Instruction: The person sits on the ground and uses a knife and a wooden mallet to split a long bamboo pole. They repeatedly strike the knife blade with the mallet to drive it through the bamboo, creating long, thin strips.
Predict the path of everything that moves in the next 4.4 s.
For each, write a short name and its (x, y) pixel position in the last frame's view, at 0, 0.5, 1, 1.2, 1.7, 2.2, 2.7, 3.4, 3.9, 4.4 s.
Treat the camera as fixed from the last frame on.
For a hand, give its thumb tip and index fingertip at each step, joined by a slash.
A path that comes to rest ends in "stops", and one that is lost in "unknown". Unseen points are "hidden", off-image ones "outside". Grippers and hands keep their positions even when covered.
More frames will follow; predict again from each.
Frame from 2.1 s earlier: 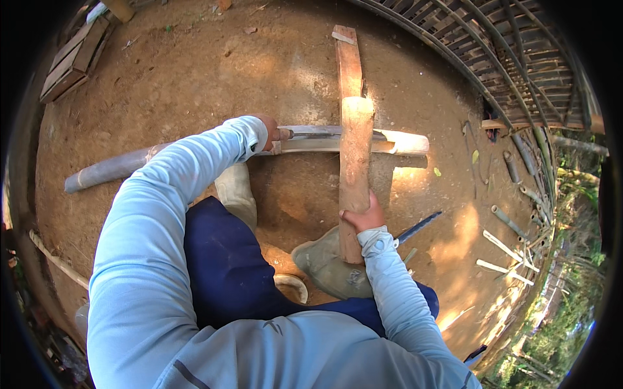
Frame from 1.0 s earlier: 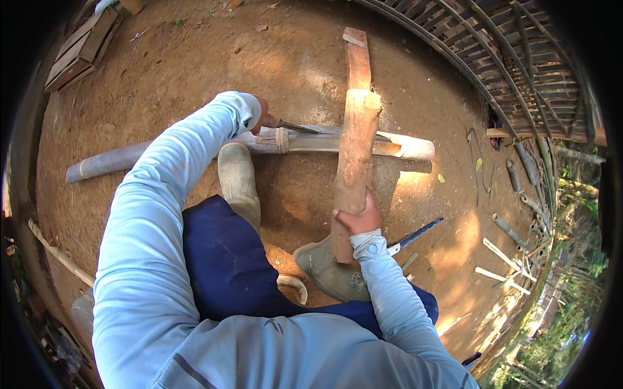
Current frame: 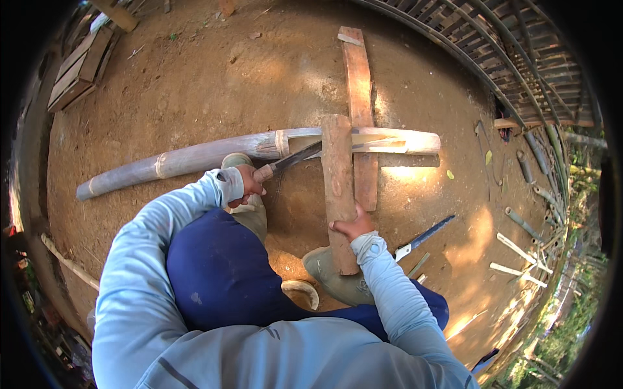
wooden-handled knife: (289, 160) (261, 138) (239, 103) (243, 112) stops
wooden log mallet: (340, 193) (403, 200) (414, 216) (417, 221) stops
thin bamboo strip: hidden hidden hidden (360, 143) (345, 142) (335, 161) (348, 172) (372, 193) (439, 197) (429, 243)
left hand: (264, 189)/(256, 186) (234, 178)/(224, 174) (223, 146)/(212, 141) (224, 150)/(213, 144) (224, 152)/(212, 150) (227, 149)/(214, 146) (227, 149)/(216, 144) (228, 148)/(215, 144) (228, 147)/(222, 137) (227, 147)/(218, 139)
right hand: (332, 221)/(347, 199) (386, 204)/(402, 204) (374, 176)/(395, 166) (339, 147)/(347, 147) (327, 138)/(324, 140) (334, 152)/(333, 154) (338, 170)/(336, 175) (359, 202)/(360, 204) (449, 230)/(451, 231) (447, 278)/(451, 276)

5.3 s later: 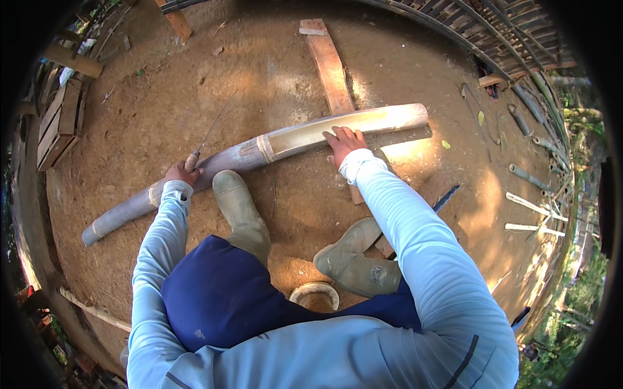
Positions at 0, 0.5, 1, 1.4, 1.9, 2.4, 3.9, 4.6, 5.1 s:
long bamboo pole: (249, 154) (250, 162) (256, 165) (254, 165) (254, 165) (254, 165) (256, 165) (265, 166) (396, 200)
wooden-handled knife: (206, 137) (211, 138) (222, 142) (218, 144) (218, 145) (217, 144) (219, 143) (221, 144) (217, 134)
left hand: (203, 171)/(187, 167) (202, 170)/(186, 171) (209, 176)/(193, 176) (209, 176)/(192, 174) (211, 178)/(203, 173) (209, 174)/(193, 174) (208, 173)/(192, 168) (210, 175)/(193, 172) (211, 165)/(194, 166)
right hand: (333, 158)/(332, 138) (321, 159)/(330, 150) (328, 165)/(336, 158) (341, 198)/(350, 176) (339, 228)/(343, 212) (340, 229)/(344, 216) (320, 160)/(332, 157) (326, 163)/(336, 149) (340, 215)/(348, 201)

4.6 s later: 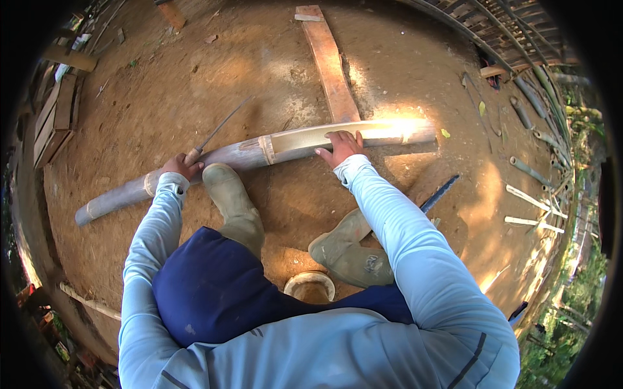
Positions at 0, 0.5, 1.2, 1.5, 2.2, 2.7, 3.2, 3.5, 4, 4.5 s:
long bamboo pole: (250, 154) (313, 146) stops
wooden-handled knife: (213, 132) (208, 123) (335, 151) (350, 144) (346, 149) (345, 148) stops
left hand: (202, 164)/(185, 161) (202, 154)/(186, 156) (305, 169)/(284, 152) (327, 161)/(304, 144) (325, 170)/(305, 152) stops
right hand: (320, 149)/(330, 135) (335, 203)/(344, 189) (465, 233)/(470, 218) (420, 245)/(418, 238) (390, 247)/(396, 243) (387, 246)/(394, 241) (385, 246)/(393, 240) (384, 245)/(392, 239) (382, 243)/(391, 237) (384, 217)/(403, 216)

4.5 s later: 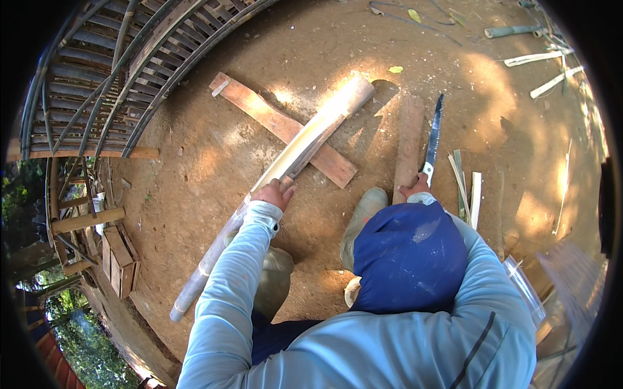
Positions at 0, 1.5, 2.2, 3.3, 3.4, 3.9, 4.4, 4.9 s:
wooden-handled knife: (302, 160) (300, 159) (291, 151) (290, 150) stops
wooden log mallet: (409, 148) (369, 141) (356, 110) (393, 152) (393, 151) (350, 130) (346, 139) (381, 136)
left hand: (294, 188)/(276, 187) (293, 188)/(276, 189) (288, 180)/(269, 183) (284, 180)/(268, 179) (284, 181)/(268, 180) (281, 178)/(266, 181) (281, 178)/(266, 180) (283, 193)/(265, 183)
right hand: (401, 187)/(421, 173) (378, 187)/(393, 160) (365, 154)/(380, 129) (396, 195)/(413, 175) (396, 194)/(412, 173) (372, 170)/(377, 143) (370, 175)/(375, 146) (385, 180)/(397, 147)

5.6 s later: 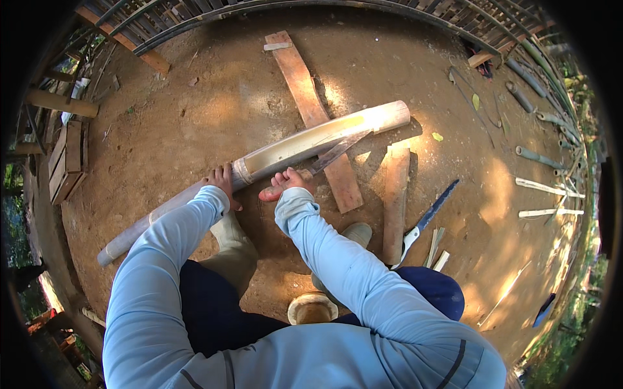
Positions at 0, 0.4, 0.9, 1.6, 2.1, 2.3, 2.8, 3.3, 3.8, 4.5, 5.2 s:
wooden-handled knife: (326, 159) (327, 165) (329, 169) (327, 166) (330, 165) (325, 162) (330, 168) (330, 170) (326, 162) (341, 169) (362, 167)
left hand: (239, 203)/(226, 164) (236, 192)/(229, 163) (236, 192)/(229, 165) (236, 190)/(229, 164) (236, 188)/(230, 164) (235, 188)/(228, 163) (234, 190)/(227, 162) (236, 189)/(228, 161) (280, 191)/(275, 169) (239, 188)/(227, 161) (236, 185)/(227, 159)
right hand: (291, 166)/(288, 171) (293, 172)/(296, 181) (295, 182)/(301, 187) (299, 172)/(301, 176) (298, 171)/(300, 178) (296, 164)/(299, 173) (300, 180)/(304, 184) (299, 181)/(305, 189) (293, 176)/(295, 177) (326, 189)/(319, 205) (371, 186)/(361, 192)

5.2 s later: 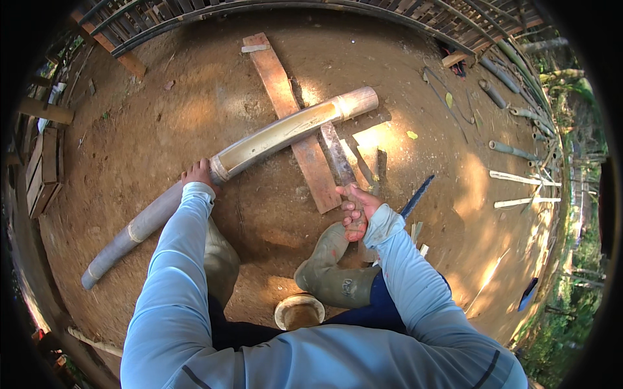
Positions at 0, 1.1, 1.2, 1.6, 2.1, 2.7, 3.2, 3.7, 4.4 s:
wooden-handled knife: (342, 167) (369, 146) (366, 146) (377, 134) (359, 151) (338, 162) (335, 164) (331, 166) (312, 163)
left hand: (215, 190)/(205, 164) (221, 189)/(211, 158) (220, 189)/(212, 158) (219, 186)/(211, 157) (220, 188)/(211, 159) (221, 187)/(212, 158) (220, 188)/(210, 159) (219, 189)/(205, 159) (326, 202)/(318, 211)
right hand: (352, 185)/(341, 191) (409, 160)/(396, 157) (404, 159)/(391, 155) (413, 141)/(399, 138) (380, 179)/(383, 166) (337, 196)/(342, 191) (327, 205)/(336, 200) (318, 209)/(331, 207) (347, 220)/(348, 203)

